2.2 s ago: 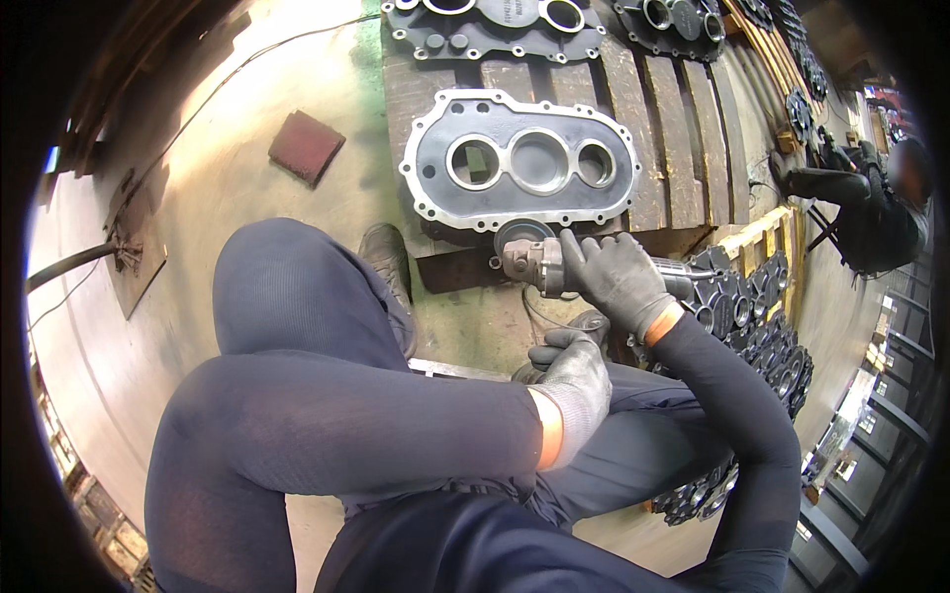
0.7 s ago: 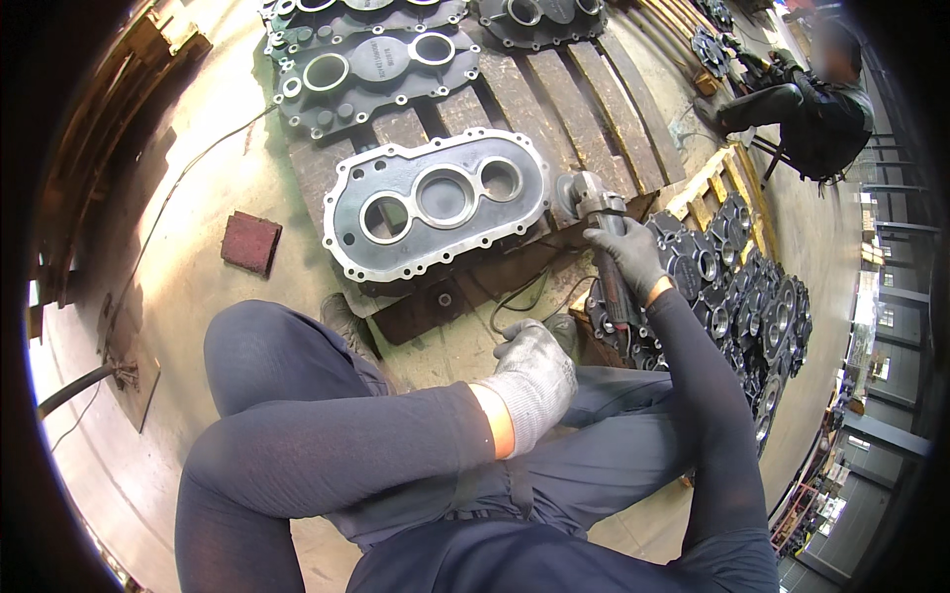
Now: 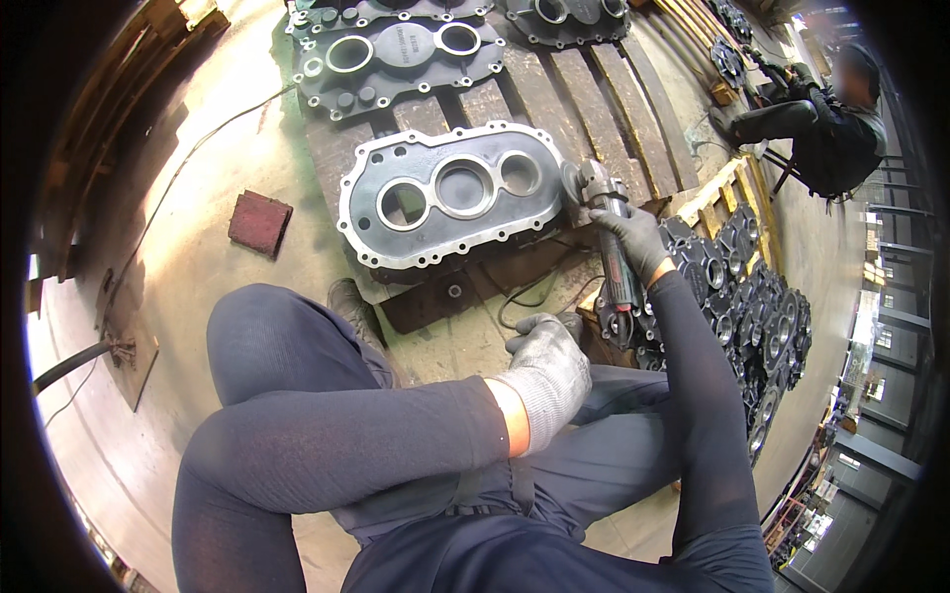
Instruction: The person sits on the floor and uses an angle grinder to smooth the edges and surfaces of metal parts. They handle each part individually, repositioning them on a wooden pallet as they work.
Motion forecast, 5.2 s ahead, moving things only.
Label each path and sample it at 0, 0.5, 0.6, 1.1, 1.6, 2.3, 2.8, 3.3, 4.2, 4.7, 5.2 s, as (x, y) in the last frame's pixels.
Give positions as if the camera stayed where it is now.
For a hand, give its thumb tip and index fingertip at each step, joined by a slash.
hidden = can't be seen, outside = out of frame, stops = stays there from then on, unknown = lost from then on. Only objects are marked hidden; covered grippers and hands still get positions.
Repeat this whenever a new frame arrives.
angle grinder: (612, 245) (617, 256) (604, 255) (561, 276) (510, 305) (537, 279) (727, 251) (715, 233) (719, 248) (721, 250) (678, 226)
dark metal gearbox cover: (451, 193) (451, 193) (451, 193) (451, 193) (451, 193) (451, 193) (451, 193) (451, 193) (450, 186) (447, 178) (502, 131)
left hand: (535, 398)/(537, 384) (544, 398)/(545, 383) (538, 394)/(536, 379) (531, 389)/(536, 373) (521, 376)/(518, 356) (515, 390)/(509, 374) (501, 301)/(482, 289) (501, 280)/(478, 264) (460, 256)/(464, 197) (449, 215)/(462, 182) (437, 160)/(474, 126)
right hand: (595, 215)/(602, 215) (604, 225)/(605, 234) (591, 225)/(592, 233) (562, 251)/(552, 266) (530, 280)/(513, 304) (540, 285)/(522, 286) (780, 227)/(729, 196) (764, 225)/(707, 185) (777, 226)/(735, 194) (774, 221)/(731, 197) (712, 198)/(663, 186)

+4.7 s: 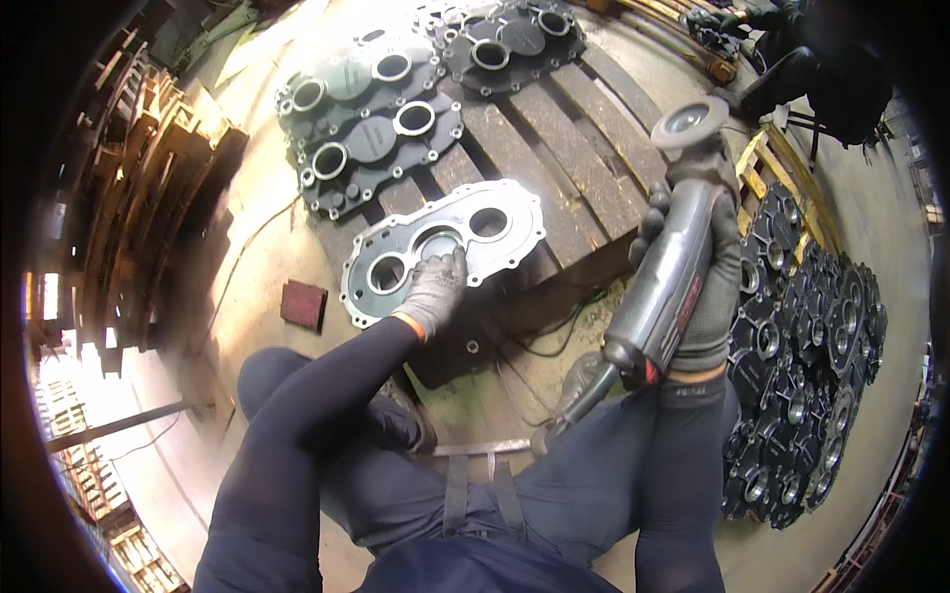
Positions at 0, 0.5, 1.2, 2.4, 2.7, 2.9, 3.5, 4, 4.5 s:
angle grinder: (672, 259) (614, 248) (609, 344) (664, 342) (676, 356) (673, 342) (639, 323) (617, 318) (619, 300)
dark metal gearbox cover: (439, 248) (458, 195) (426, 204) (439, 204) (471, 127) (489, 54) (485, 1) (471, 12) (474, 18)
left hand: (449, 280)/(455, 247) (404, 240)/(432, 201) (377, 223)/(389, 215) (384, 238)/(400, 230) (422, 164)/(418, 166) (448, 91)/(449, 91) (459, 6)/(457, 13) outside/(449, 1) (452, 13)/(455, 4)
right hand: (734, 200)/(671, 190) (651, 201)/(599, 206) (634, 304)/(604, 310) (685, 308)/(645, 318) (695, 328)/(656, 340) (695, 314)/(655, 325) (671, 294)/(627, 314) (650, 293)/(607, 314) (648, 272)/(614, 295)

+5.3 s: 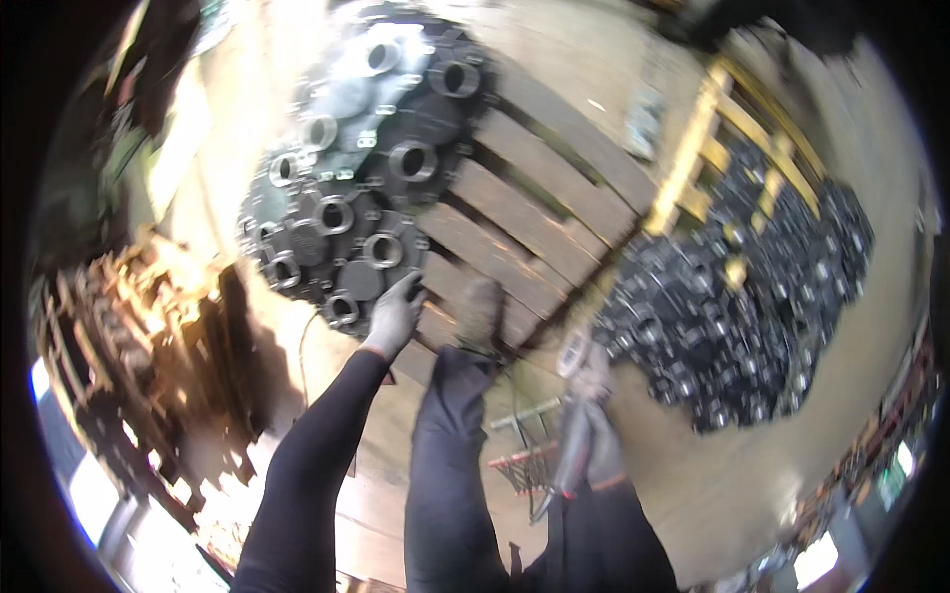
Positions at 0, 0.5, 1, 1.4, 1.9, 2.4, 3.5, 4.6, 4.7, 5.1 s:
angle grinder: (577, 423) (618, 476) (641, 489) (673, 493) (675, 480) (712, 488) (717, 485) (633, 455) (628, 451) (613, 417)
dark metal gearbox cover: (816, 267) (816, 267) (816, 267) (816, 267) (816, 267) (816, 267) (794, 345) (494, 293) (490, 291) (471, 315)
left hand: (423, 292)/(419, 273) (547, 340)/(548, 324) (610, 376)/(605, 367) (620, 387)/(617, 382) (651, 379)/(649, 371) (754, 419)/(759, 404) (798, 420)/(818, 398) (498, 353)/(489, 327) (492, 348)/(484, 327) (439, 365)/(434, 357)
right hand: (591, 405)/(575, 399) (639, 465)/(623, 448) (661, 485)/(653, 469) (691, 490)/(683, 475) (690, 480)/(686, 467) (726, 486)/(715, 472) (730, 482)/(719, 470) (654, 447)/(627, 437) (650, 441)/(623, 431) (625, 395)/(599, 394)

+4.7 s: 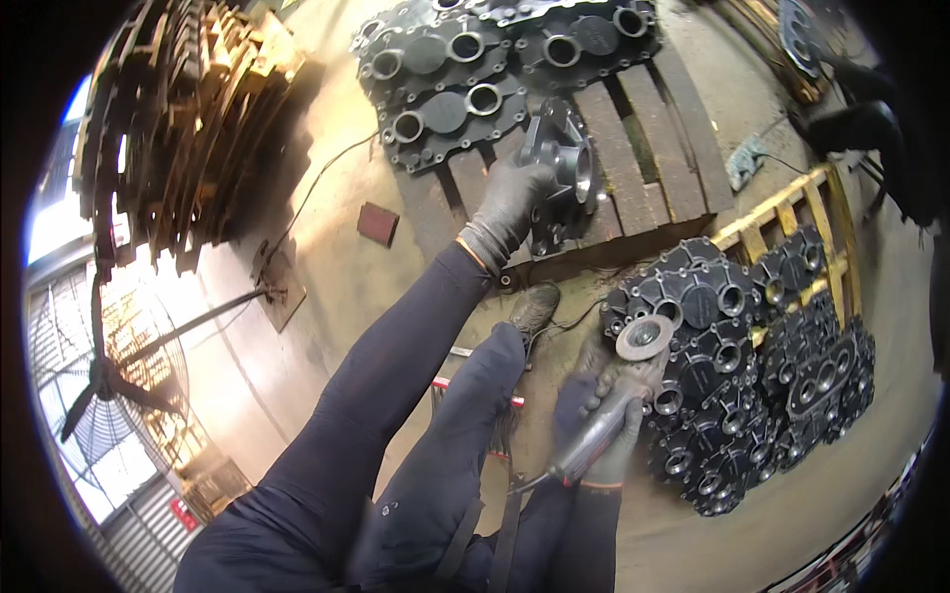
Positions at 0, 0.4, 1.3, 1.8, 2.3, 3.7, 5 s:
angle grinder: (610, 408) (610, 362) (601, 290) (560, 329) (557, 354) (568, 255) (608, 282)
dark metal gearbox cover: (557, 172) (512, 206) stops
left hand: (552, 180)/(554, 160) (456, 225)/(457, 216) (436, 226)/(436, 211) (403, 194)/(399, 174) (430, 252)/(438, 236) (571, 307)/(559, 282) (491, 365)/(510, 339)
right hand: (643, 402)/(613, 383) (636, 339)/(606, 331) (639, 268)/(605, 247) (585, 323)/(576, 287) (572, 358)/(573, 309) (575, 214)/(566, 220) (590, 273)/(618, 272)

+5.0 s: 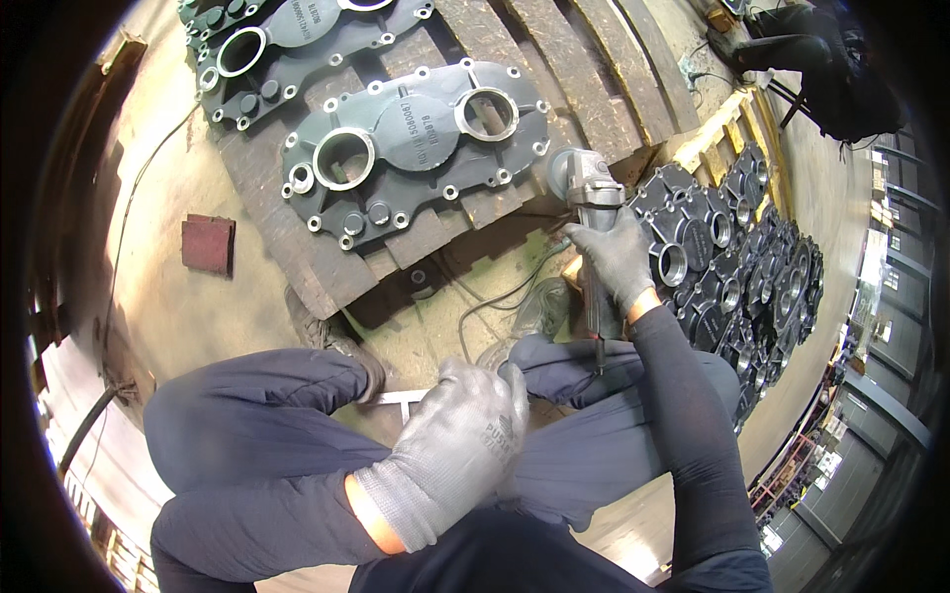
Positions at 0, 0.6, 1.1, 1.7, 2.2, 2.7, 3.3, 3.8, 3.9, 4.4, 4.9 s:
left hand: (489, 425)/(505, 368) (483, 409)/(488, 362) (482, 394)/(485, 349) (481, 388)/(482, 346) (478, 390)/(483, 344) (477, 391)/(487, 342) (485, 395)/(493, 347) (480, 397)/(488, 348) (478, 396)/(485, 348) (479, 401)/(479, 351) (482, 403)/(484, 348)
right hand: (574, 229)/(604, 222) (572, 229)/(601, 219) (571, 227)/(599, 219) (568, 226)/(593, 215) (563, 231)/(591, 221) (565, 224)/(590, 215) (569, 241)/(597, 226) (564, 232)/(595, 220) (560, 227)/(593, 215) (562, 227)/(594, 216) (560, 250)/(588, 234)

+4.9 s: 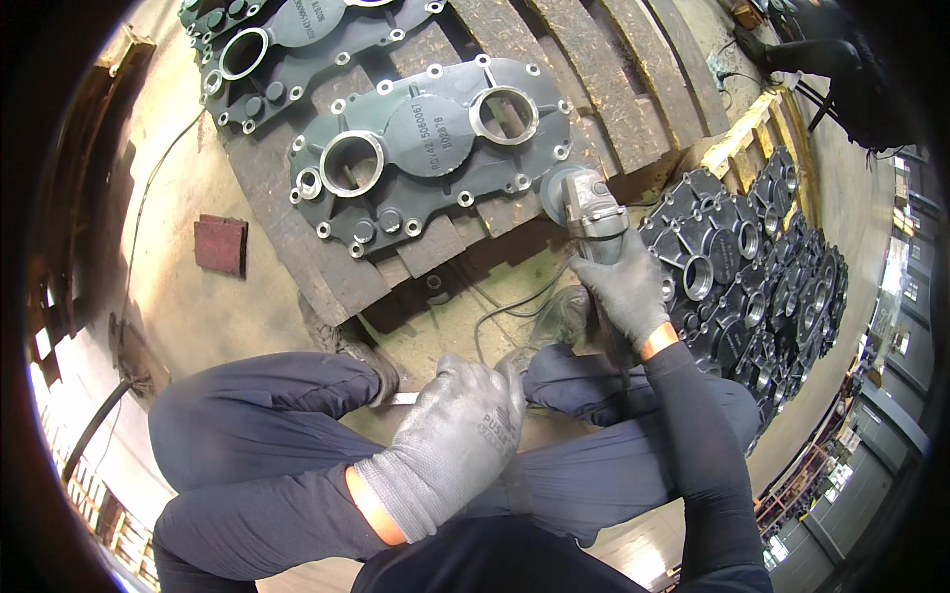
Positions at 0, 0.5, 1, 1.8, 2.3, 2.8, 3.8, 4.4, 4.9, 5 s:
angle grinder: (604, 255) (602, 256) (588, 266) (596, 262) (586, 270) (584, 261) (582, 258) (607, 259) (581, 256) (580, 255)
left hand: (490, 423)/(494, 367) (486, 424)/(493, 370) (492, 428)/(496, 368) (492, 431)/(493, 373) (489, 423)/(490, 382) (491, 422)/(488, 397) (486, 426)/(488, 387) (490, 437)/(493, 376) (486, 431)/(484, 386) (486, 433)/(486, 383)
right hand: (578, 260)/(609, 241) (575, 260)/(605, 237) (562, 273)/(593, 244) (571, 272)/(598, 246) (562, 280)/(589, 253) (558, 270)/(593, 248) (557, 263)/(592, 241) (575, 261)/(610, 244) (554, 262)/(592, 241) (553, 262)/(592, 238)

